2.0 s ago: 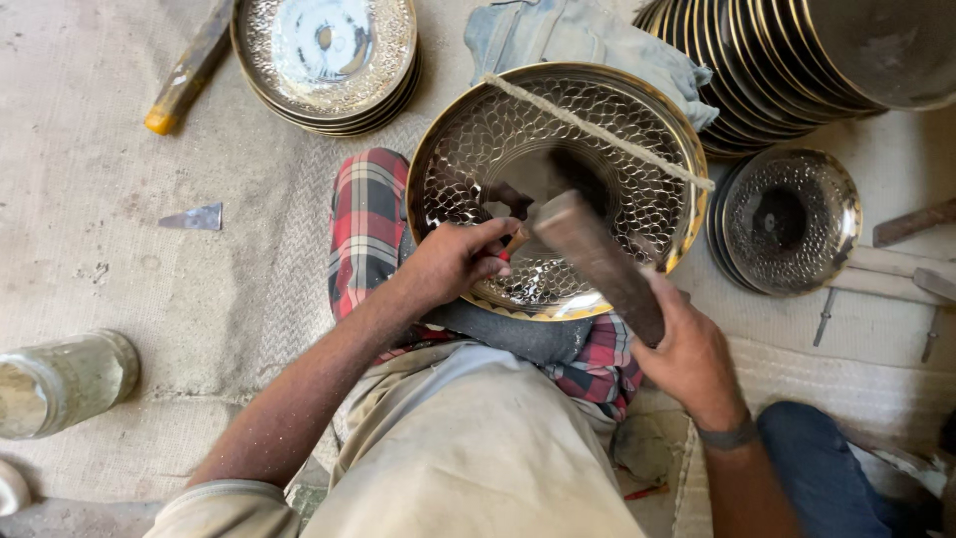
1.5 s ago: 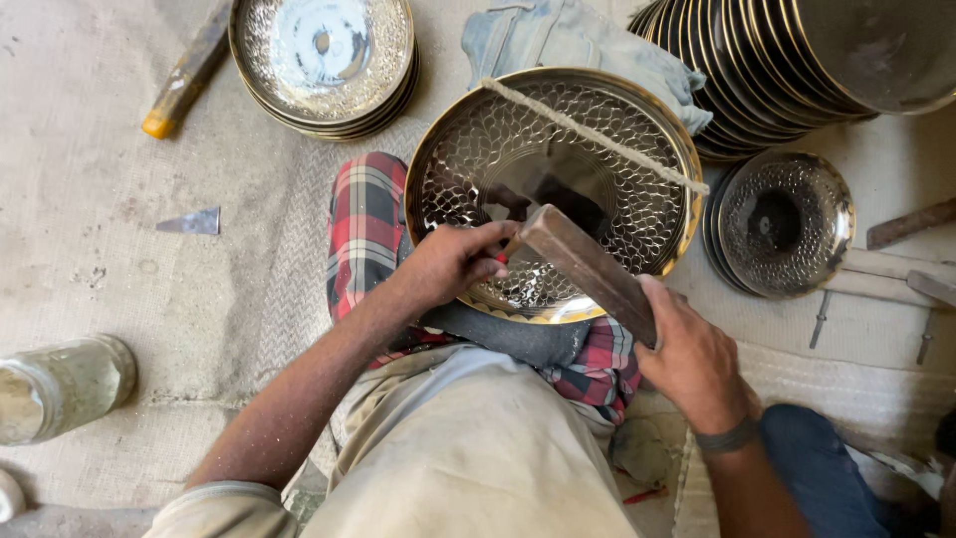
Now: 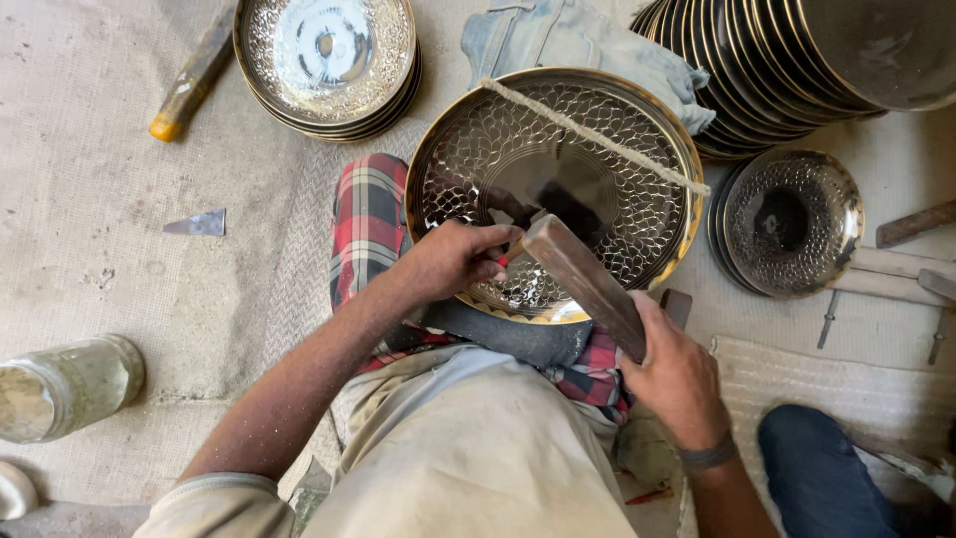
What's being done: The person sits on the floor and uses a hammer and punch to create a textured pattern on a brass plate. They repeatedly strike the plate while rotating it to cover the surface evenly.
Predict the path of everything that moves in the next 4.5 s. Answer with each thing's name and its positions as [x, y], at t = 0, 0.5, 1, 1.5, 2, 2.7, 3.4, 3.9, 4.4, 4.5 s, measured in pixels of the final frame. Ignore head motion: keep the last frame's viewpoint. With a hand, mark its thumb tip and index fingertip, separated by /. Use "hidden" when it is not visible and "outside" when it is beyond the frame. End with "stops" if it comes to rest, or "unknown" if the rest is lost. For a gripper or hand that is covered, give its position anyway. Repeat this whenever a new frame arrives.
wooden mallet bar: [590, 287] [698, 269] [709, 249] [681, 288] [701, 311] [629, 293] [781, 308] [708, 281] [695, 291] [630, 297]
small punch with red band: [509, 251] [508, 245] [487, 234] [528, 244] [553, 254] [550, 258] [552, 249] [548, 255] stops
large patterned brass plate: [554, 194] [554, 194] [550, 200] [528, 201] stops
left hand: [502, 274]/[523, 235] [504, 271]/[520, 232] [491, 253]/[493, 218] [532, 272]/[544, 230] [543, 277]/[566, 235] [545, 280]/[567, 240] [543, 271]/[567, 232] [540, 278]/[562, 238] stops
right hand: [619, 354]/[638, 286] [631, 325]/[670, 283] [625, 292]/[693, 258] [641, 336]/[682, 305] [633, 344]/[675, 313] [658, 347]/[686, 300] [666, 341]/[725, 305] [651, 335]/[692, 292] [649, 342]/[694, 304] [654, 352]/[670, 309]

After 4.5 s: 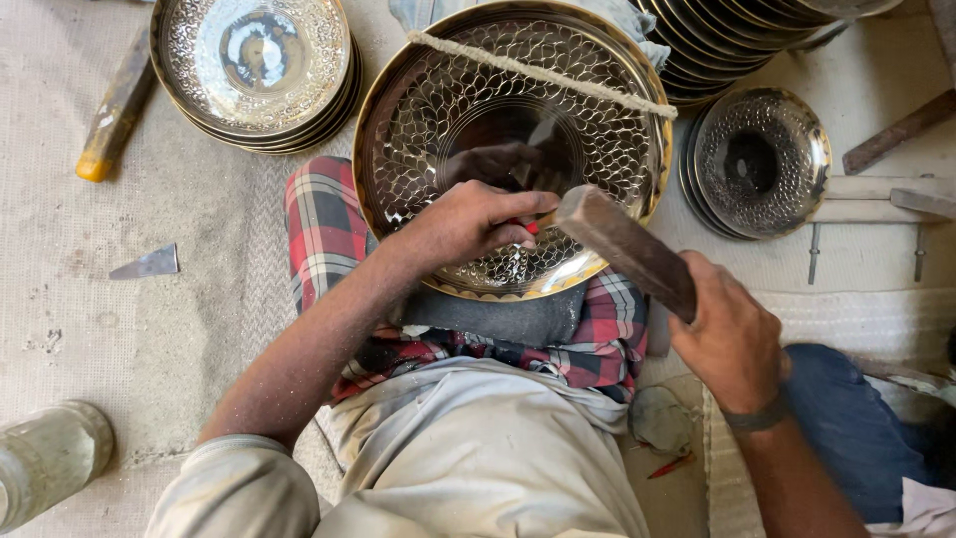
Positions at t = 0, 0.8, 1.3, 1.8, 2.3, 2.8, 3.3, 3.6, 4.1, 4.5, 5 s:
wooden mallet bar: [633, 254] [641, 257] [655, 224] [687, 222] [668, 237] [621, 261] [672, 225] [625, 238] [650, 236] [631, 244] [614, 248]
small punch with red band: [542, 223] [538, 224] [526, 215] [529, 222] [527, 225] [524, 230] [523, 221] [521, 226] stops
left hand: [528, 244]/[555, 199] [530, 240]/[559, 197] [523, 242]/[542, 192] [517, 247]/[541, 198] [517, 247]/[540, 203] [513, 249]/[542, 209] [512, 243]/[535, 199] [515, 251]/[539, 209] stops
right hand: [670, 309]/[680, 256] [666, 313]/[696, 254] [663, 301]/[692, 235] [666, 286]/[701, 233] [656, 299]/[691, 244] [667, 314]/[675, 262] [657, 300]/[691, 241] [647, 300]/[666, 245] [647, 297]/[672, 246] [645, 303]/[671, 247] [643, 306]/[658, 257]

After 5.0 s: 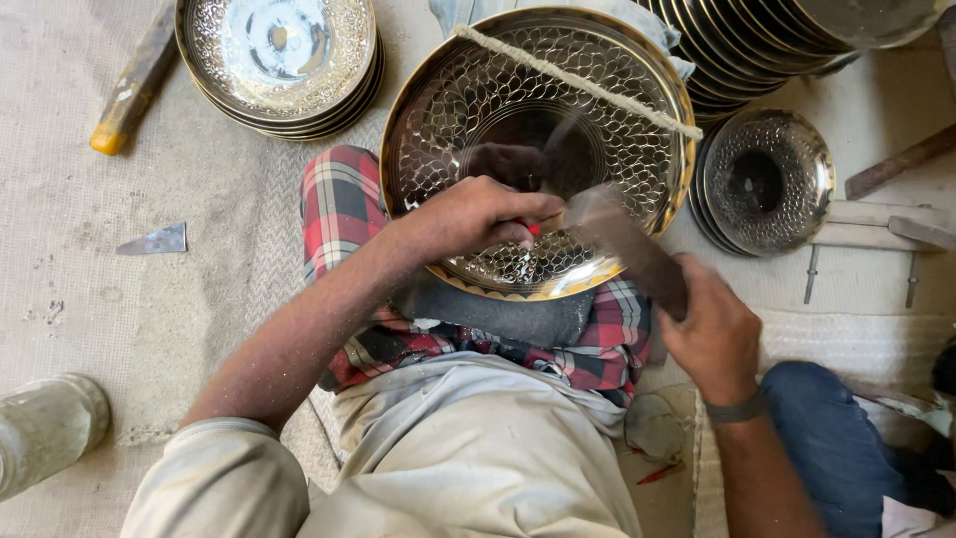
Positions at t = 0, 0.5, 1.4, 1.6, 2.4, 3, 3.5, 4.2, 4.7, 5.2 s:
wooden mallet bar: [633, 253] [693, 184] [693, 312] [667, 302] [634, 305] [647, 304] [680, 297] [656, 295] [681, 301] [658, 293]
small punch with red band: [545, 226] [513, 184] [556, 256] [555, 257] [554, 263] [556, 256] [555, 257] [554, 256] [555, 256] [556, 245]
left hand: [535, 246]/[564, 207] [515, 202]/[520, 173] [538, 279]/[574, 237] [535, 277]/[575, 240] [531, 277]/[577, 247] [532, 274]/[574, 238] [534, 275]/[576, 240] [534, 272]/[578, 242] [533, 267]/[576, 243] [540, 264]/[580, 228]
right hand: [657, 311]/[678, 264] [636, 252]/[698, 203] [638, 360]/[663, 324] [639, 359]/[663, 317] [644, 356]/[677, 313] [650, 355]/[679, 321] [643, 349]/[682, 312] [647, 347]/[680, 308] [649, 355]/[680, 312] [644, 348]/[676, 305]

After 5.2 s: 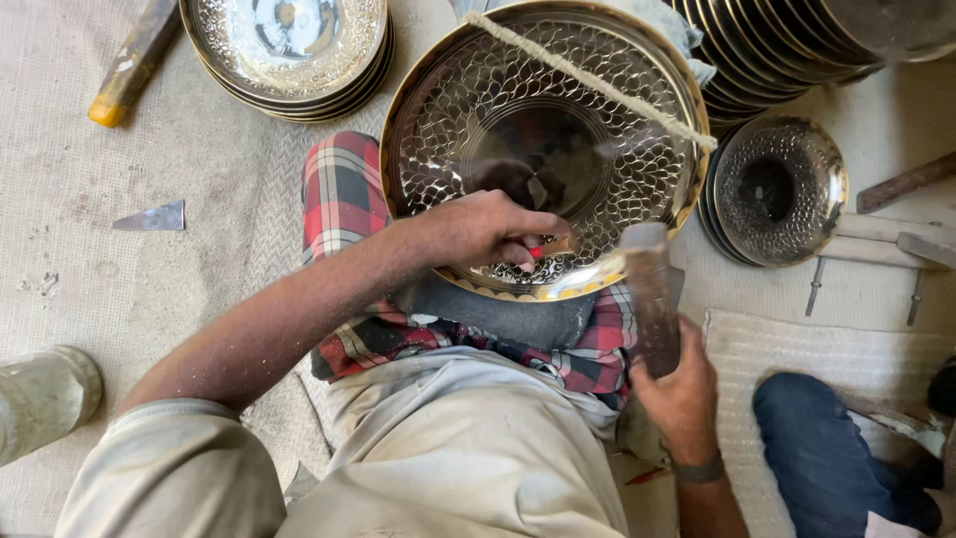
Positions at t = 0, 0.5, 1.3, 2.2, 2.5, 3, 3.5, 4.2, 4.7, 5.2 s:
wooden mallet bar: [651, 300] [666, 294] [709, 294] [737, 304] [645, 286] [699, 289] [685, 289] [643, 304] [686, 331] [660, 307]
small punch with red band: [550, 248] [552, 254] [551, 254] [550, 246] [550, 248] [552, 248] [558, 247] [562, 261] stops
left hand: [533, 267]/[574, 232] [530, 272]/[571, 238] [533, 271]/[575, 240] [531, 264]/[573, 230] [532, 264]/[576, 231] [536, 264]/[578, 232] [538, 260]/[581, 227] [535, 271]/[590, 253] stops
right hand: [634, 355]/[668, 314] [638, 347]/[674, 312] [647, 348]/[692, 305] [644, 337]/[679, 311] [648, 337]/[683, 295] [647, 338]/[679, 299] [656, 344]/[696, 316] [640, 345]/[672, 316] [637, 354]/[677, 318] [641, 354]/[685, 321]

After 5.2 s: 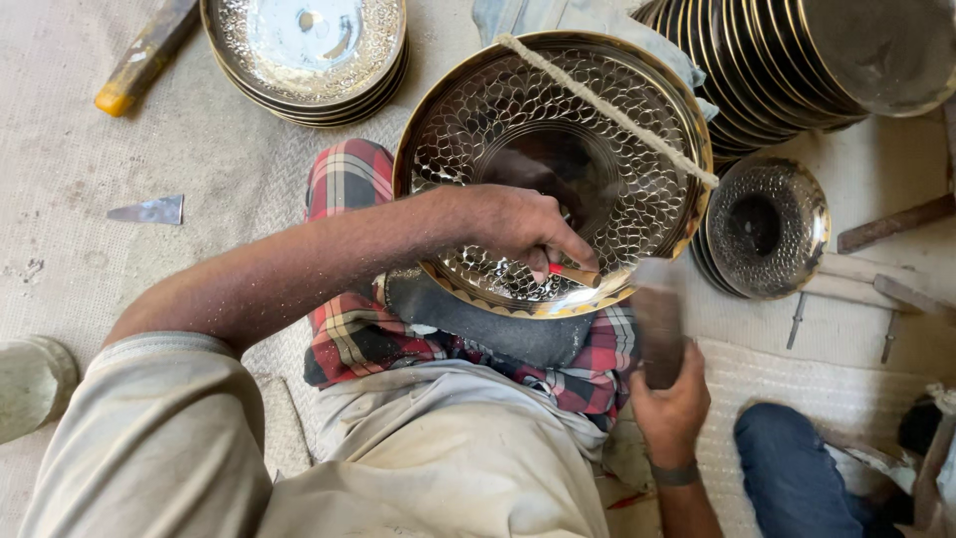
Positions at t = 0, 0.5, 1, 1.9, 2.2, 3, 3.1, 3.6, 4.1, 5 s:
wooden mallet bar: [659, 323] [744, 350] [694, 333] [692, 322] [663, 331] [699, 344] [676, 332] [655, 300] [692, 277] [642, 282]
small punch with red band: [572, 273] [578, 268] [583, 258] [576, 263] [577, 259] [512, 165] [511, 199] [541, 234] [544, 236] [550, 241]
left hand: [546, 279]/[602, 270] [550, 274]/[604, 259] [552, 266]/[601, 251] [552, 270]/[608, 258] [549, 267]/[603, 256] [512, 197]/[528, 138] [508, 226]/[531, 183] [527, 253]/[563, 214] [528, 253]/[564, 219] [530, 255]/[573, 227]
right hand: [638, 368]/[683, 338] [649, 365]/[684, 353] [635, 368]/[680, 344] [640, 359]/[684, 329] [644, 361]/[681, 332] [633, 372]/[677, 349] [622, 371]/[661, 348] [631, 338]/[665, 309] [642, 330]/[688, 290] [653, 337]/[692, 293]

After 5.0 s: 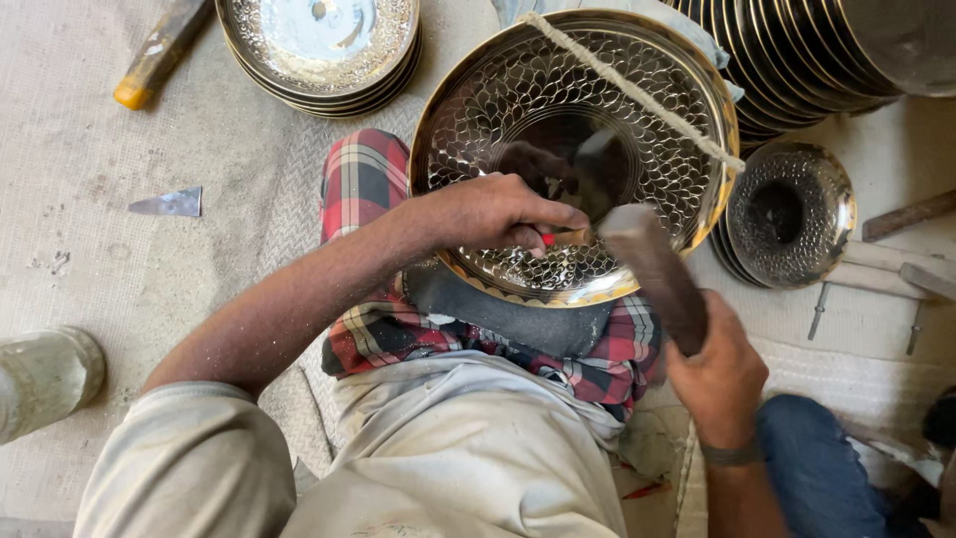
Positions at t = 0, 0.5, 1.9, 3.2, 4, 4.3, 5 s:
wooden mallet bar: [660, 278] [705, 288] [722, 303] [669, 299] hidden hidden hidden
large patterned brass plate: [572, 158] [572, 158] [572, 158] [572, 158] [469, 214] [382, 312] [414, 339]
left hand: [545, 252]/[588, 223] [541, 257]/[585, 227] [548, 263]/[587, 237] [541, 243]/[573, 234] [327, 239]/[330, 230] [252, 312]/[278, 306] [327, 337]/[322, 331]
right hand: [671, 334]/[713, 290] [663, 334]/[709, 306] [651, 345]/[688, 307] [643, 354]/[682, 324] [593, 402]/[625, 384] [587, 413]/[624, 398] [583, 420]/[623, 405]

